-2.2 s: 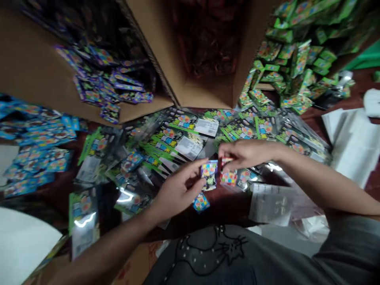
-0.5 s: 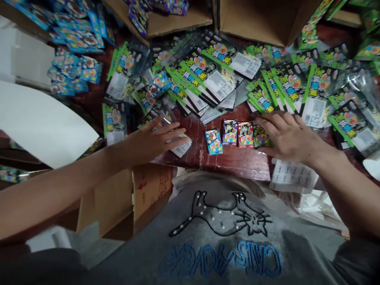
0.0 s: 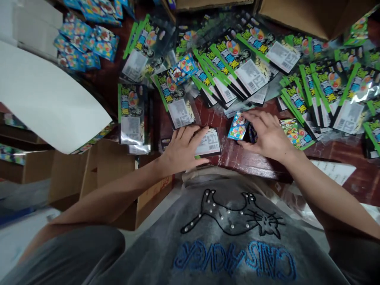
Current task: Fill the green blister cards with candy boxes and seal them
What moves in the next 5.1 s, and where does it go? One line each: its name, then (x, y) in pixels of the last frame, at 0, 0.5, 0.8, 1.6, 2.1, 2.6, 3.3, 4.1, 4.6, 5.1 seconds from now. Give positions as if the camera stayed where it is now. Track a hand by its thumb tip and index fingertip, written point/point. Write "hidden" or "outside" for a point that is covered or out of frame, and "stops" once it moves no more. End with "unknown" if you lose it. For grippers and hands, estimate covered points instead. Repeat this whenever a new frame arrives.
green blister card: (199, 142) (201, 144) (209, 147) (219, 142) (221, 144) (227, 141) (225, 140) (229, 139) (240, 136) (259, 143)
blue candy box: (238, 127) (233, 130) (232, 146) hidden hidden hidden hidden hidden hidden hidden
purple candy box: (252, 133) hidden hidden (243, 140) (241, 144) hidden hidden hidden hidden hidden
red candy box: (274, 133) (274, 133) (274, 133) hidden hidden (252, 141) (250, 128) hidden hidden hidden
green candy box: (290, 131) (290, 131) (290, 131) (290, 131) (290, 131) (282, 131) (271, 131) (270, 134) (290, 131) hidden
left hand: (207, 159)/(210, 128) (209, 154)/(208, 130) (216, 159)/(220, 132) (225, 154)/(227, 126) (226, 155)/(230, 128) (231, 155)/(237, 127) (231, 153)/(235, 123) (235, 152)/(242, 124) (245, 149)/(254, 117) (258, 129)/(259, 108)
right hand: (238, 142)/(238, 113) (235, 145)/(236, 115) (233, 162)/(228, 128) (246, 154)/(241, 130) (246, 156)/(239, 133) (258, 150)/(247, 132) (255, 141)/(250, 117) (258, 153)/(253, 122) (270, 148)/(263, 116) (283, 124)/(274, 118)

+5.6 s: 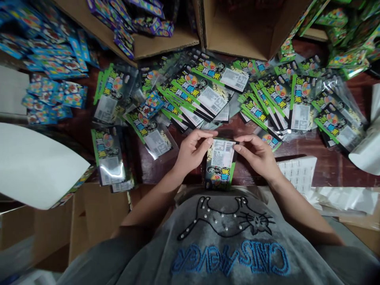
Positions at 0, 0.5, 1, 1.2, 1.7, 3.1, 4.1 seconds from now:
green blister card: (220, 162) (222, 166) (234, 169) (243, 173) (259, 180) (242, 180) (233, 152)
white sticker sheet: (297, 174) (297, 174) (297, 174) (297, 174) (296, 167) (304, 164) (304, 164)
left hand: (213, 139)/(212, 138) (220, 140)/(220, 139) (238, 144)/(236, 146) (253, 155)/(250, 152) (285, 167)/(283, 167) (257, 166)/(251, 155) (242, 154)/(243, 133)
right hand: (233, 148)/(234, 142) (232, 143)/(233, 140) (255, 161)/(251, 153) (274, 168)/(267, 159) (297, 151)/(290, 150) (266, 162)/(269, 138) unknown

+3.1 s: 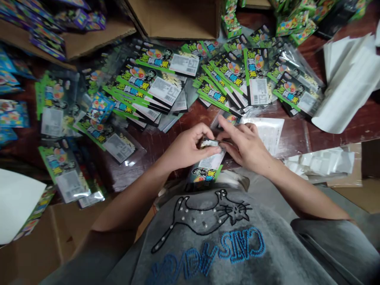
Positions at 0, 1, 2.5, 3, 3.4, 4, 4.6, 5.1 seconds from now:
green blister card: (207, 166) (193, 138) (207, 166) (208, 167) (161, 156) (54, 173) stops
green blister card: hidden hidden hidden hidden hidden (154, 109) (168, 101) (155, 152)
left hand: (216, 148)/(209, 140) (202, 141)/(197, 118) (190, 156)/(189, 151) (189, 153)/(188, 153) (100, 157)/(100, 144) (79, 140)/(87, 135) (161, 138)/(170, 140) (164, 145)/(169, 143)

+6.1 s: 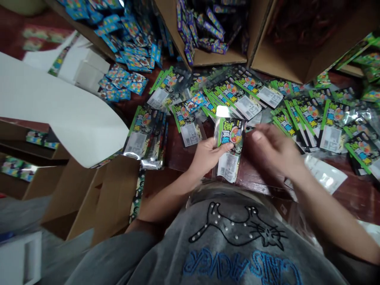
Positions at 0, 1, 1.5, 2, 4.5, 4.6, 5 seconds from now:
green blister card: (229, 146) (217, 153) (217, 153) (217, 153) (217, 153) (217, 153) (221, 161)
blue candy box: (195, 101) (216, 106) (249, 144) stops
red candy box: hidden hidden hidden hidden (298, 130) (290, 138) hidden
left hand: (235, 145)/(232, 143) (213, 109)/(224, 95) (239, 59)/(239, 55) (220, 39)/(209, 32) (302, 128)/(303, 115) (296, 134)/(293, 124) (220, 172)/(233, 145)
right hand: (251, 135)/(246, 135) (279, 69)/(283, 61) (267, 42)/(284, 29) unknown

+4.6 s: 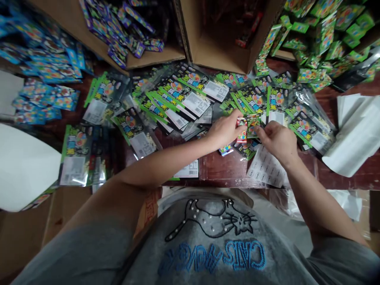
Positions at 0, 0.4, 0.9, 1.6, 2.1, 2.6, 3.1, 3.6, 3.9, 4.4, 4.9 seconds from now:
green blister card: (185, 170) (179, 168) (172, 173) (171, 163) (178, 164) (180, 164) (181, 164) (185, 164) (188, 164) (187, 159) (186, 159)
blue candy box: (207, 144) (207, 144) (203, 146) (201, 154) (201, 160) hidden hidden hidden hidden hidden hidden
purple candy box: (226, 149) (226, 149) (226, 149) (226, 149) (223, 161) (211, 159) (210, 159) hidden hidden hidden hidden
red candy box: (241, 131) hidden hidden hidden (220, 163) (219, 160) (218, 158) (219, 166) (213, 152) (213, 160) (211, 158)
left hand: (244, 126)/(241, 117) (179, 180)/(187, 150) (176, 189)/(164, 160) (170, 178)/(164, 151) (173, 179)/(170, 152) (182, 178)/(179, 151) (182, 177)/(180, 151) (186, 178)/(186, 152) (190, 178)/(189, 151) (190, 173)/(185, 146) (190, 173)/(187, 146)
right hand: (255, 126)/(264, 136) (223, 166)/(206, 136) (198, 159)/(197, 135) (201, 166)/(196, 153) (212, 177)/(201, 151) (203, 175)/(196, 153) (215, 166)/(213, 147) (233, 171)/(211, 163) (211, 167)/(210, 141) (209, 173)/(210, 144) (213, 170)/(204, 151)

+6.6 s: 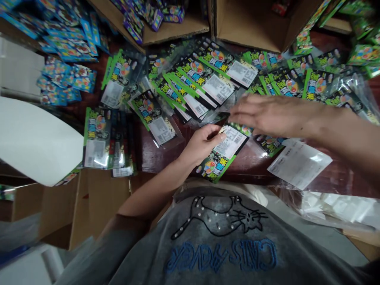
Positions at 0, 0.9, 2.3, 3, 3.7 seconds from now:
green blister card: (224, 152) (233, 160) (264, 179) stops
white sticker sheet: (299, 164) (299, 164) (299, 164) (299, 168) (320, 179)
left hand: (228, 135)/(225, 132) (231, 148)/(226, 135) (272, 163)/(272, 160) (280, 155)/(280, 156) (271, 159)/(271, 154)
right hand: (242, 119)/(230, 114) (245, 149)/(244, 133) (298, 160)/(292, 150) (293, 141)/(291, 136) (281, 163)/(283, 141)

